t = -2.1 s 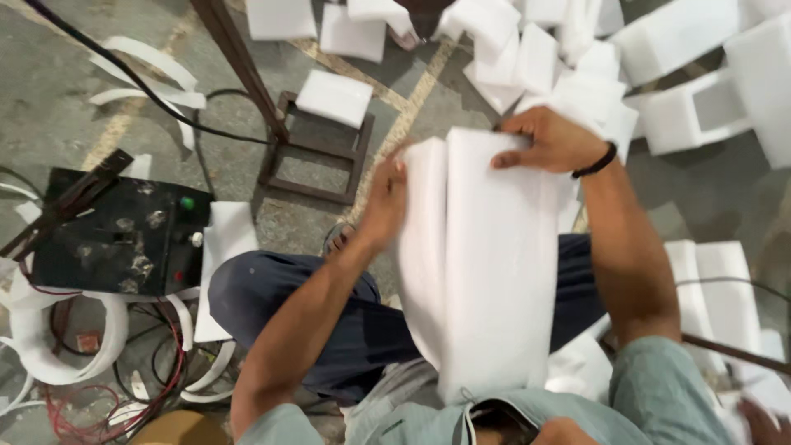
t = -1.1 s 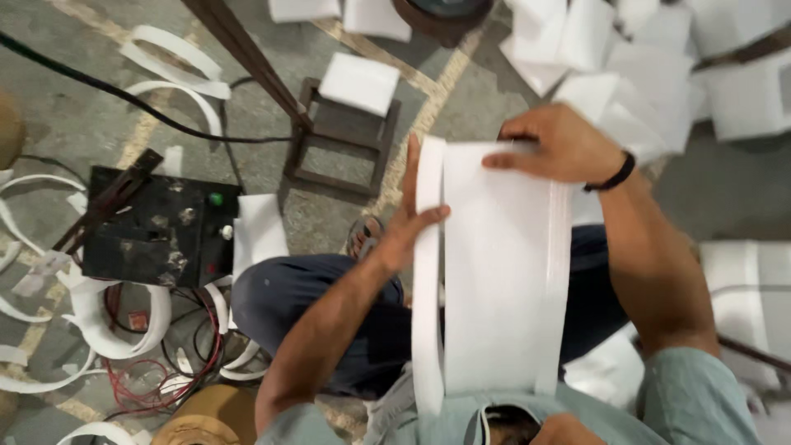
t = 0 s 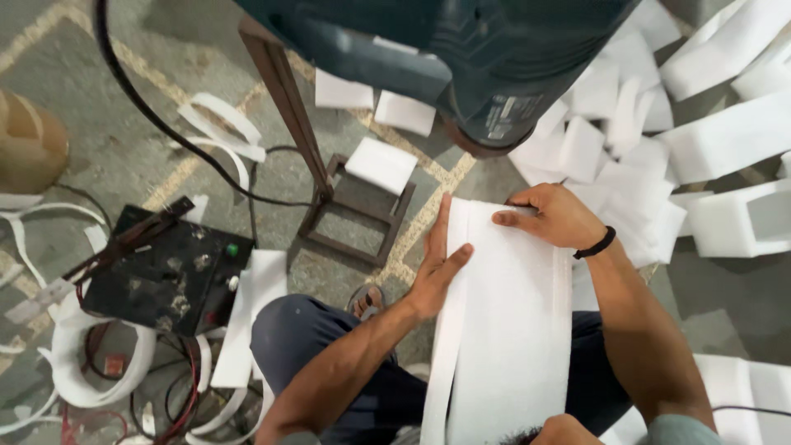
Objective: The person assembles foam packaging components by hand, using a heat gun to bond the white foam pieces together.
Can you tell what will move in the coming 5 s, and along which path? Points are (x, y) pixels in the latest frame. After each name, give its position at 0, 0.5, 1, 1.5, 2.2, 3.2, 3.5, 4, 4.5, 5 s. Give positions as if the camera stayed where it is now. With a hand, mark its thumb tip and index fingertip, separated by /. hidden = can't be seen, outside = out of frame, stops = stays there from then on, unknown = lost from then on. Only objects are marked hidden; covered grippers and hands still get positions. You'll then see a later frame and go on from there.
white foam packaging assembly: (504, 321) (503, 289) (536, 344) (519, 303) (467, 270) (477, 315) (473, 308) (458, 264) (440, 307) (443, 317)
left hand: (467, 246)/(445, 201) (445, 166)/(497, 161) (479, 252)/(464, 212) (490, 274)/(472, 224) (419, 241)/(401, 181) (449, 265)/(459, 198) (449, 258)/(461, 193) (420, 189)/(433, 137) (430, 231)/(445, 190) (413, 228)/(416, 207)
right hand: (496, 219)/(514, 222) (521, 161)/(521, 172) (512, 231)/(530, 226) (577, 209)/(588, 214) (630, 275)/(626, 284) (489, 202)/(478, 191) (480, 197)/(463, 179) (473, 98)/(440, 92) (456, 175)/(431, 172) (464, 268)/(450, 234)

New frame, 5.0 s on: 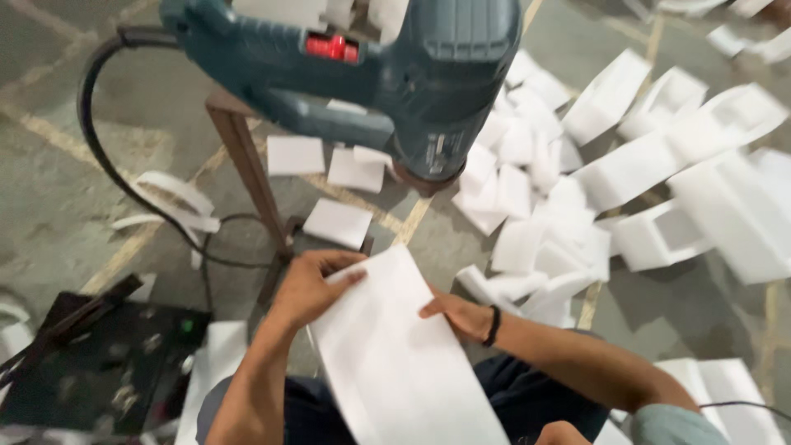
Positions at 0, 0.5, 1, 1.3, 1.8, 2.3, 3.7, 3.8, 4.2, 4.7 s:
white foam packaging assembly: (405, 358) (422, 331) (429, 304) (418, 302) (398, 362) (380, 389) (413, 388) (416, 387) (441, 355) (418, 346)
left hand: (363, 276)/(363, 255) (370, 266)/(336, 244) (370, 236)/(348, 209) (363, 231)/(337, 201) (345, 254)/(337, 256) (345, 282)/(335, 279) (294, 349)/(335, 285) (317, 350)/(336, 281) (388, 335)/(376, 291) (407, 340)/(390, 309)
right hand: (418, 307)/(401, 277) (423, 267)/(422, 225) (443, 216)/(430, 214) (444, 194)/(429, 189) (397, 272)/(397, 271) (425, 363)/(419, 332) (462, 331)/(443, 237) (468, 336)/(450, 226) (490, 336)/(482, 225) (442, 338)/(437, 304)

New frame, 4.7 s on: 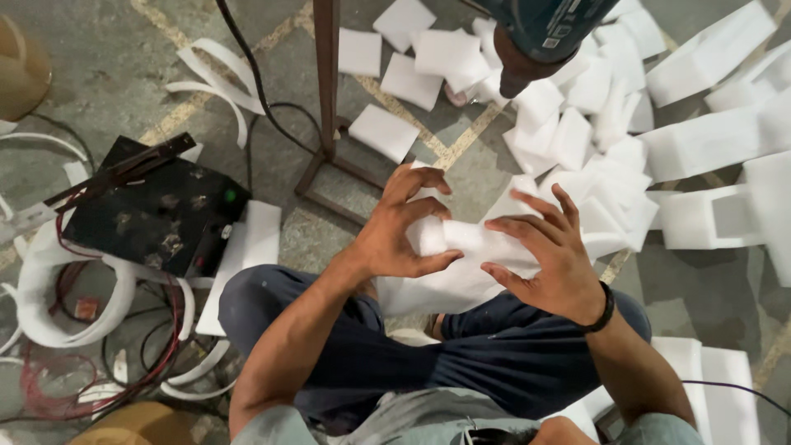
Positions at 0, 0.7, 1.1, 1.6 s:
white foam packaging assembly: (463, 262) (443, 251) (439, 251) (499, 224)
left hand: (454, 254)/(446, 218) (455, 267)/(445, 210) (447, 278)/(455, 213) (393, 188)/(353, 164)
right hand: (488, 262)/(495, 226) (468, 276)/(454, 240) (460, 285)/(450, 259) (591, 201)/(598, 174)

